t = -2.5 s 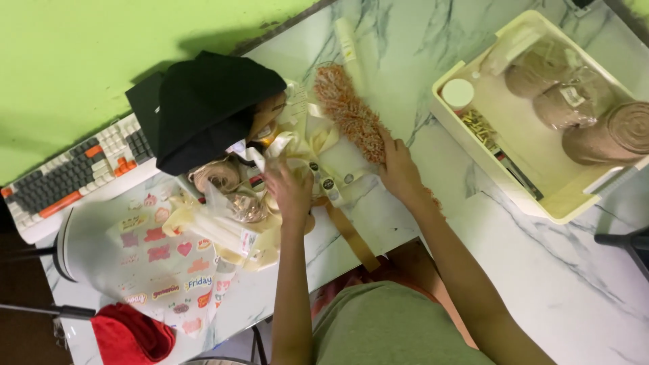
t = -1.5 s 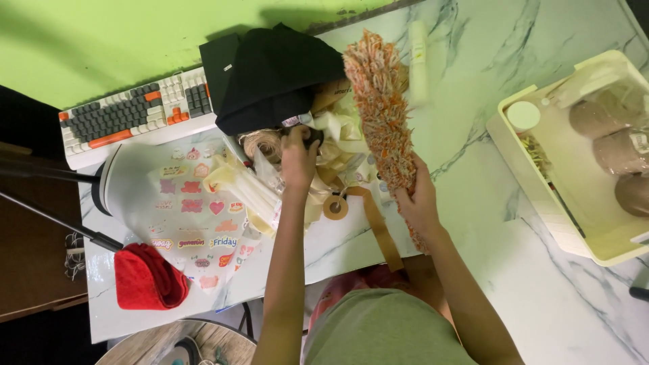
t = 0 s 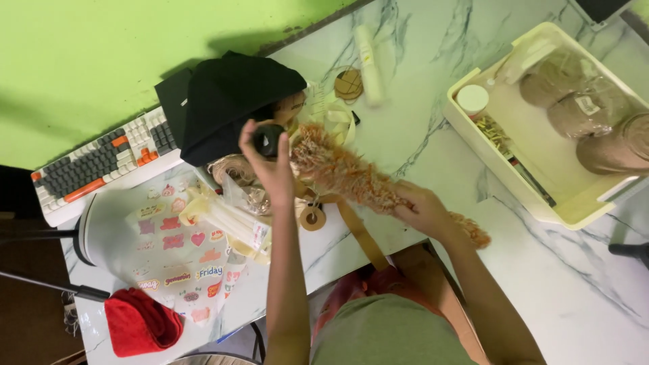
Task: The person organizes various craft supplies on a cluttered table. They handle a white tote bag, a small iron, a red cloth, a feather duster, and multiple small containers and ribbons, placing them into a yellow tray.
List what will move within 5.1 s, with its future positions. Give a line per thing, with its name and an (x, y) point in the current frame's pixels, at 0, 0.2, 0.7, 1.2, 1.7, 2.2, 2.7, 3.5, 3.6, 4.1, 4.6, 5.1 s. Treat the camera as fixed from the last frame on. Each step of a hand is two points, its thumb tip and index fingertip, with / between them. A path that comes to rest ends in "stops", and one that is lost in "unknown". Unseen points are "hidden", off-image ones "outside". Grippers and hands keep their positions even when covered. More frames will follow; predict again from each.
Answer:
orange fluffy duster: (377, 189) (379, 187) (397, 186) (397, 186) (397, 186) (397, 186) (397, 186) (397, 186) (397, 186) (397, 186) (397, 186) (393, 170)
small black roll: (268, 140) (290, 133) (422, 156) (582, 175) (573, 157) (499, 87) (496, 82) stops
clear bag of metal clips: (249, 197) (249, 197) (249, 197) (249, 197) (249, 197) (249, 197) (249, 197) (249, 197) (249, 197) (248, 202) (237, 203) (263, 190)
left hand: (292, 136)/(260, 120) (310, 137)/(284, 114) (440, 162)/(431, 128) (529, 179)/(543, 147) (535, 171)/(548, 159) (508, 146)/(517, 135) (470, 142)/(476, 132) (314, 156)/(312, 146) (291, 162)/(288, 153) (257, 216)/(239, 192) (229, 223)/(218, 199) (257, 173)/(245, 181)
right hand: (397, 206)/(388, 187) (407, 205)/(401, 181) (440, 183)/(448, 155) (581, 191)/(598, 159) (576, 171)/(590, 141) (511, 96)/(515, 73) (510, 103)/(512, 91) (335, 183)/(328, 163) (318, 189)/(309, 170) (289, 195)/(278, 181) (301, 204)/(285, 183) (390, 190)/(399, 159)

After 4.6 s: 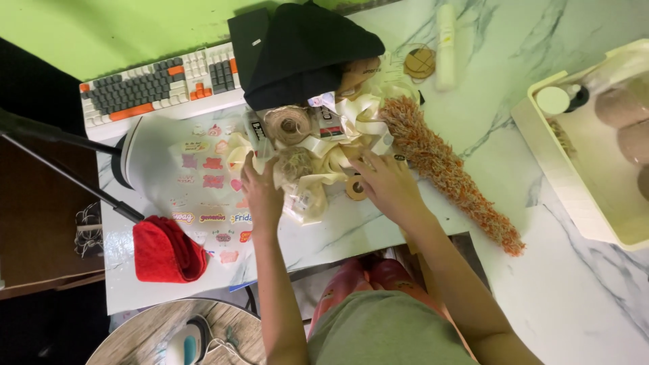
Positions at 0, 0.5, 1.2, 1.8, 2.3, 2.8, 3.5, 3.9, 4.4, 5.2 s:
orange fluffy duster: (451, 174) (455, 173) (399, 149) (420, 105) (462, 92) (385, 171) (444, 147) (462, 136) stops
clear bag of metal clips: (294, 167) (333, 161) (349, 139) (364, 142) (389, 123) (361, 126) (363, 155) (349, 150) (343, 166) (356, 199)
left hand: (281, 185)/(277, 159) (333, 141)/(320, 147) (319, 109)/(349, 97) (326, 130)/(351, 124) (340, 132)/(350, 125) (324, 149)/(354, 146) (342, 156)/(363, 147) (327, 153)/(354, 139) (329, 170)/(339, 154) (340, 207)/(343, 199)
right hand: (364, 184)/(355, 159) (451, 192)/(470, 163) (404, 191)/(416, 161) (432, 140)/(419, 136) (415, 144)/(425, 125) (425, 187)/(418, 164) (433, 166)/(446, 149) (388, 183)/(387, 178) (385, 169)/(380, 153) (380, 207)/(384, 200)

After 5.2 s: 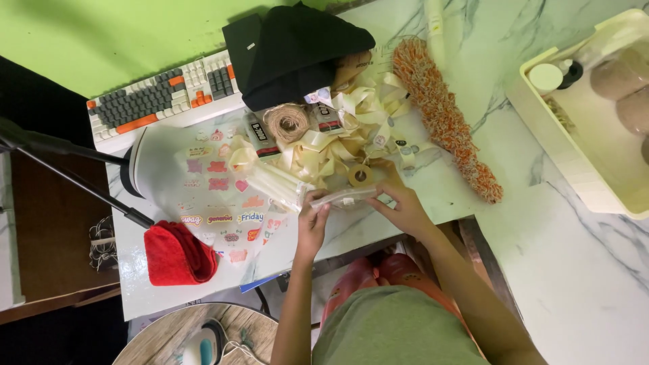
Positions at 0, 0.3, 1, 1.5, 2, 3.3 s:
clear bag of metal clips: (346, 197) (351, 203) (413, 165) (517, 148) (645, 108) (596, 104)
left hand: (330, 205)/(333, 198) (335, 208)/(336, 201) (401, 190)/(397, 156) (491, 160)/(527, 122) (628, 112)/outside (590, 139)/(577, 129)
right hand: (368, 202)/(372, 195) (372, 207)/(377, 202) (442, 154)/(447, 158) (502, 175)/(529, 127) (622, 136)/outside (582, 119)/(627, 109)

